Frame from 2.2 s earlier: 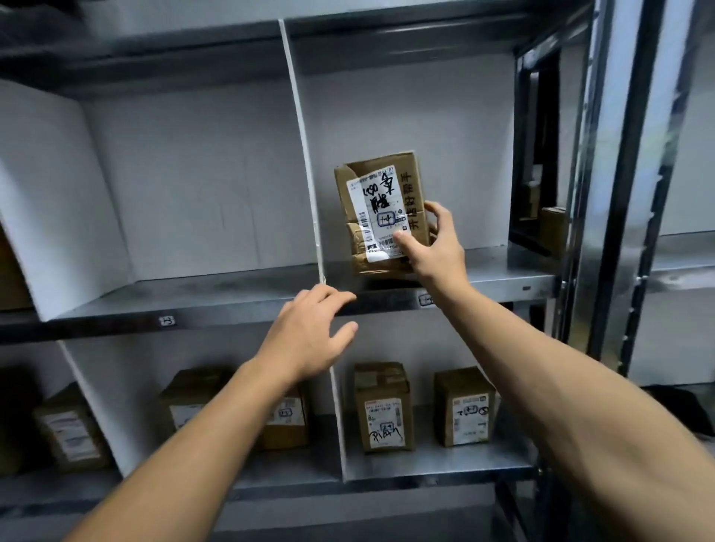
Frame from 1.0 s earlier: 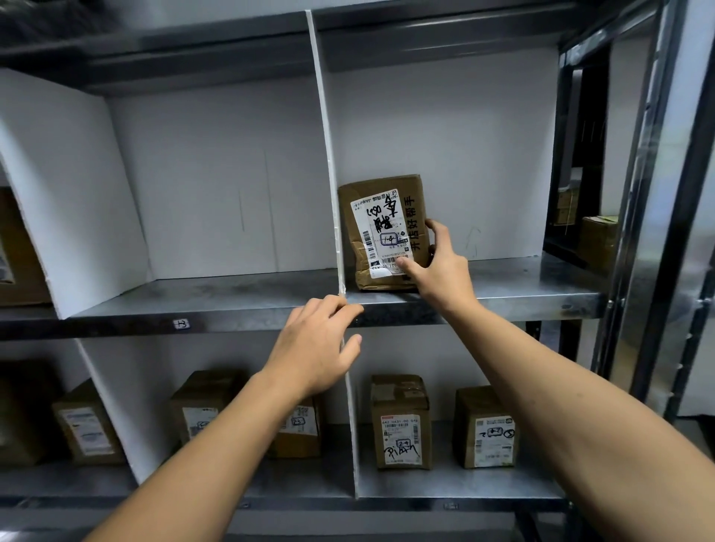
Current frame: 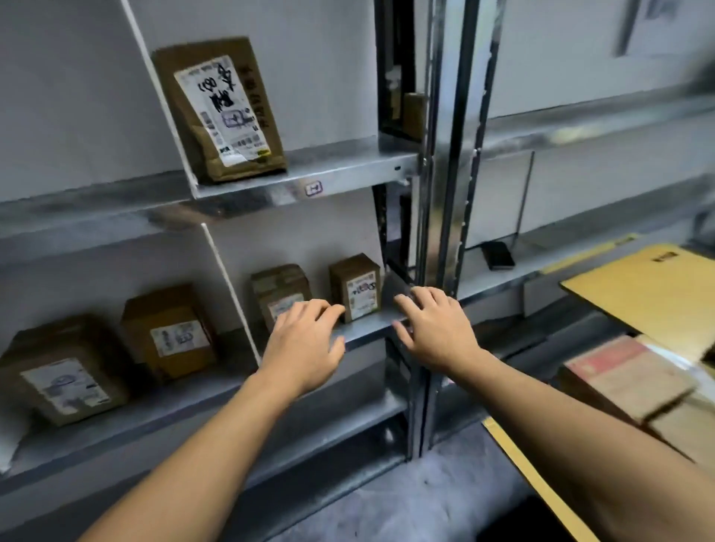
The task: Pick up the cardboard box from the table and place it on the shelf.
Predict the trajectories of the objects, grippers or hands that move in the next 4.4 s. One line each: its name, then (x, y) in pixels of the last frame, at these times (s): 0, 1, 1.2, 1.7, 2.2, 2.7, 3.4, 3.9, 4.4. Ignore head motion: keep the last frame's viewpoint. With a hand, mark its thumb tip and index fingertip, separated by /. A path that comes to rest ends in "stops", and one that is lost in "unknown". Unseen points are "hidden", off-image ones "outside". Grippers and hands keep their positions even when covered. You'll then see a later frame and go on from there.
large cardboard box with a curved red stripe: hidden outside outside outside outside outside outside outside (595, 299)
left hand: (343, 331)/(342, 299) outside outside outside outside outside outside outside (551, 342)/(534, 302)
right hand: (396, 324)/(404, 308) outside outside outside outside outside outside outside (589, 337)/(631, 302)

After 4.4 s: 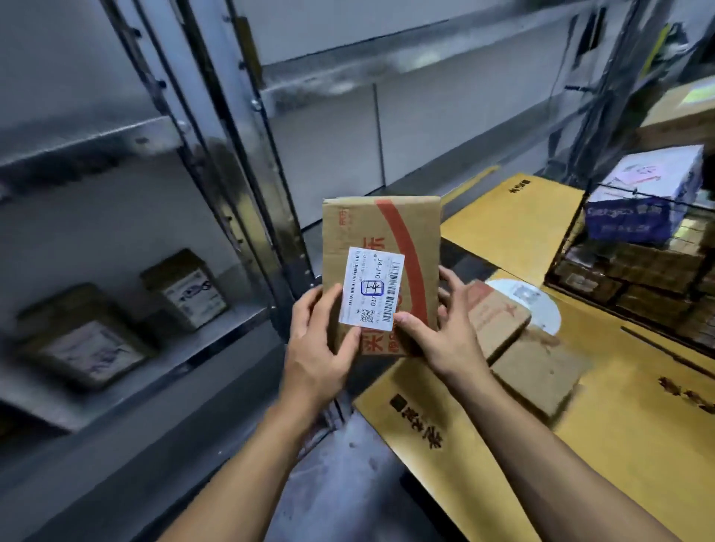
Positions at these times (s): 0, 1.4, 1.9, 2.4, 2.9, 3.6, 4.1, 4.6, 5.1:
large cardboard box with a curved red stripe: (381, 276) (33, 38) (37, 45) (82, 79) stops
small plain brown box with a white label: (541, 371) (541, 371) (541, 371) (541, 371) (541, 371) (539, 370) (565, 399) (559, 423) (571, 417)
left hand: (357, 328)/(338, 285) outside outside (131, 316)/(124, 285) (317, 353)/(318, 323) (508, 376)/(507, 348) (536, 410)/(541, 375) (531, 438)/(527, 397) (532, 408)/(539, 396)
right hand: (392, 314)/(431, 265) (1, 58)/outside (28, 66)/outside (178, 261)/(191, 241) (375, 359)/(389, 346) (528, 401)/(534, 373) (564, 439)/(565, 406) (565, 448)/(587, 426) (588, 433)/(610, 418)

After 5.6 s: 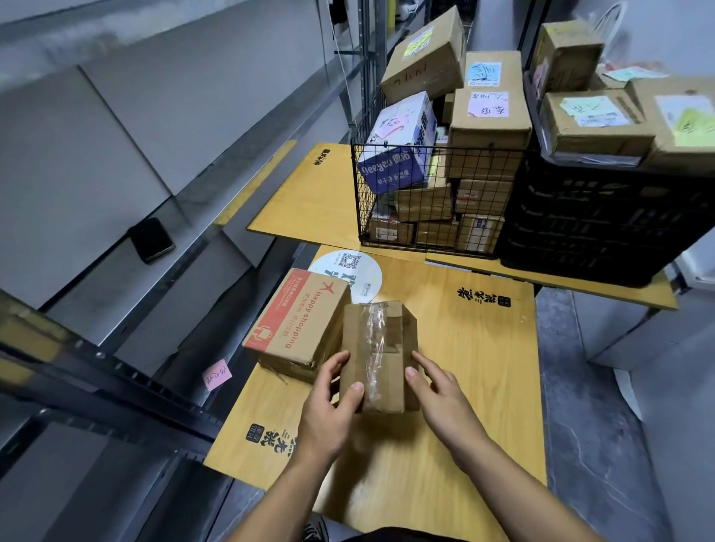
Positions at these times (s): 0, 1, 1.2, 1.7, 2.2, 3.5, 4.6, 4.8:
small plain brown box with a white label: (379, 356) (355, 385) (341, 392) (272, 447) outside hidden hidden hidden
left hand: (360, 385)/(350, 352) (339, 410)/(327, 377) (330, 420)/(313, 385) (272, 480)/(244, 435) outside unknown
right hand: (407, 365)/(410, 345) (397, 386)/(389, 362) (371, 397)/(376, 363) (304, 447)/(312, 395) outside unknown

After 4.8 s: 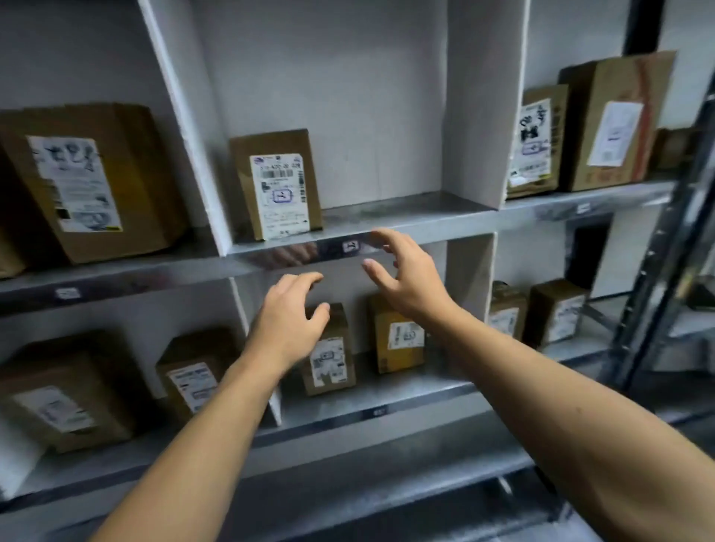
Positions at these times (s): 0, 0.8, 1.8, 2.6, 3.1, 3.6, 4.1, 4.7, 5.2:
left hand: (325, 303)/(319, 273) (663, 421)/(659, 391) outside outside outside outside outside outside outside
right hand: (365, 265)/(370, 237) outside outside outside outside outside outside outside outside

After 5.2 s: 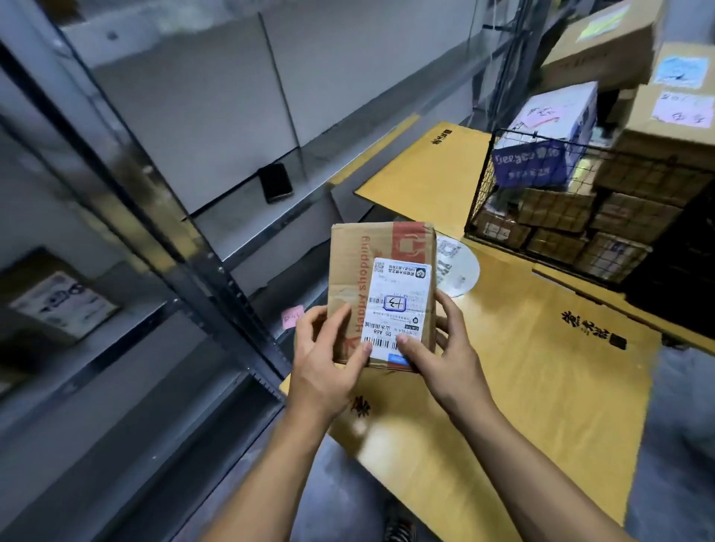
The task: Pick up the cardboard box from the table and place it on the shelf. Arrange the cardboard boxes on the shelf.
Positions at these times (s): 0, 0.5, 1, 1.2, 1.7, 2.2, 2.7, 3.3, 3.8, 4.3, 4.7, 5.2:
Happy Shopping cardboard box with a red band: (382, 295) (144, 376) outside hidden hidden hidden hidden hidden hidden hidden hidden hidden
left hand: (369, 343)/(351, 304) (127, 473)/(90, 423) unknown
right hand: (396, 340)/(429, 291) (193, 414)/(212, 347) outside unknown

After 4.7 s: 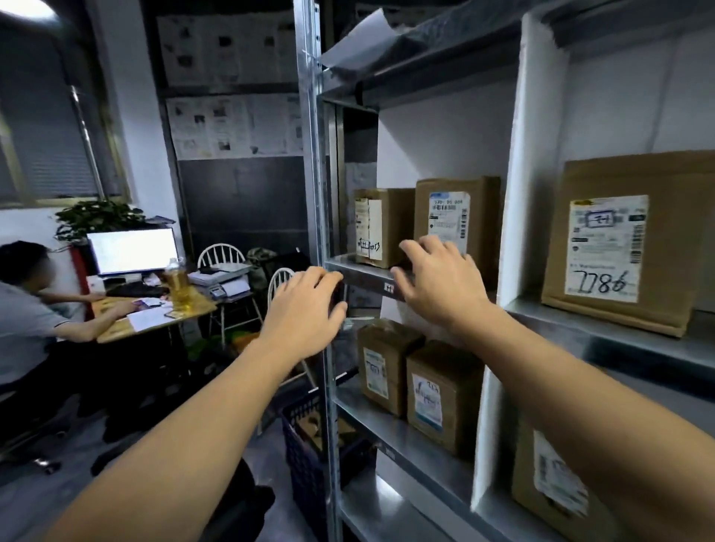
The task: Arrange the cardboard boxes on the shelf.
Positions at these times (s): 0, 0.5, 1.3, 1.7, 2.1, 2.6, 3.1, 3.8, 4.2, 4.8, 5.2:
left hand: (344, 299)/(337, 271) (367, 212)/(367, 186) (400, 210)/(393, 183) (404, 211)/(397, 182) (395, 209)/(388, 180) (416, 229)/(413, 199) (564, 250)/(565, 205) (620, 191)/(604, 144) (624, 195)/(608, 149) outside outside
right hand: (392, 267)/(400, 247) (400, 189)/(416, 166) (416, 207)/(434, 173) (418, 209)/(436, 174) (417, 208)/(437, 175) (447, 235)/(471, 216) (658, 284)/(706, 244) (686, 181)/outside (688, 184)/outside outside outside

